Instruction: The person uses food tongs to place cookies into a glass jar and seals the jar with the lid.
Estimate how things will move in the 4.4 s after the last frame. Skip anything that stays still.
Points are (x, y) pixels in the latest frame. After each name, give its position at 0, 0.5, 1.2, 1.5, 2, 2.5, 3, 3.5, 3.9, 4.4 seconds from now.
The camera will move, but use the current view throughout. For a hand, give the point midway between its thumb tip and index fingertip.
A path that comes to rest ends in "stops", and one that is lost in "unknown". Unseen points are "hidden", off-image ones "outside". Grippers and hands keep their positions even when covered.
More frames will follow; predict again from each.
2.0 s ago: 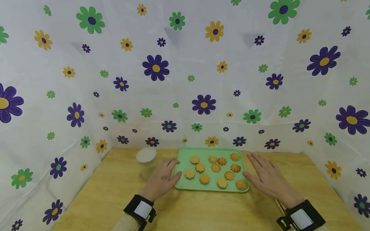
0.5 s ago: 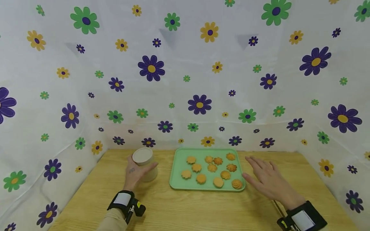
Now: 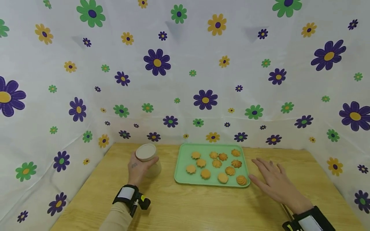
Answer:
clear glass jar: (150, 165) (158, 165) (198, 187) (208, 199) hidden hidden hidden hidden hidden hidden
round white jar lid: (146, 151) (156, 154) (196, 170) (209, 185) (211, 189) (209, 189) (209, 189) (209, 189) (209, 188) (209, 191)
left hand: (145, 151) (156, 153) (195, 170) (207, 182) (210, 184) (207, 182) (207, 181) unknown
right hand: (241, 164) (236, 165) (224, 168) (215, 173) (199, 178) (193, 180) (194, 180) (194, 182) (193, 183) (192, 191)

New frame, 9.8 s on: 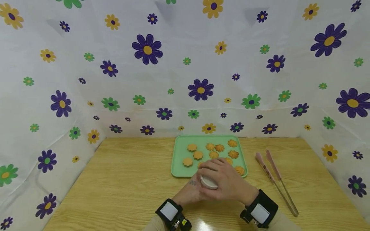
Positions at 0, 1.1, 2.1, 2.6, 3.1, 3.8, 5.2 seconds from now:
right hand: (192, 177) (191, 171) (192, 177) (192, 166) (190, 171) (191, 176) (194, 175)

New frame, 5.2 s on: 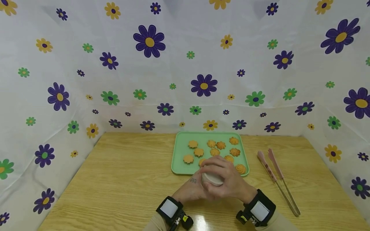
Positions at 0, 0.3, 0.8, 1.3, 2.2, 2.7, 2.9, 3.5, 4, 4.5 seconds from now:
round white jar lid: (213, 177) (214, 176) (223, 174) (237, 177) (244, 191) (244, 191) (247, 192) (247, 197) stops
right hand: (196, 173) (197, 171) (207, 166) (222, 168) (231, 175) (235, 173) (238, 173) (241, 178) (259, 171) (268, 174)

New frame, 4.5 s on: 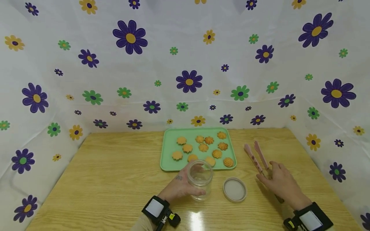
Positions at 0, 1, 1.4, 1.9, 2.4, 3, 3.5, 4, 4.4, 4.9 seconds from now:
pink-tipped food tongs: (264, 169) (262, 168) (257, 163) (248, 160) (238, 166) (231, 167) stops
right hand: (254, 166) (250, 167) (248, 159) (240, 157) (231, 163) (224, 166) stops

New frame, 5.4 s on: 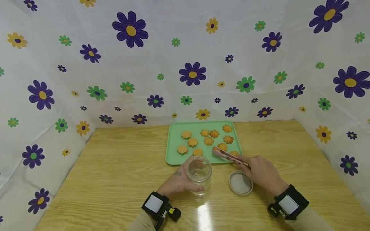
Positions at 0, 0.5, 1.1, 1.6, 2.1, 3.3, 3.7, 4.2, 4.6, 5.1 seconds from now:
pink-tipped food tongs: (235, 160) (235, 159) (234, 158) (228, 161) (224, 167) (222, 171) (223, 171) (223, 171) (223, 173) (231, 164)
round golden cookie: (216, 150) hidden hidden hidden (200, 155) (196, 163) (196, 162) (197, 166) (197, 170) (198, 174)
right hand: (228, 159) (229, 157) (228, 157) (225, 160) (221, 165) (219, 169) (220, 168) (219, 169) (218, 170) (227, 166)

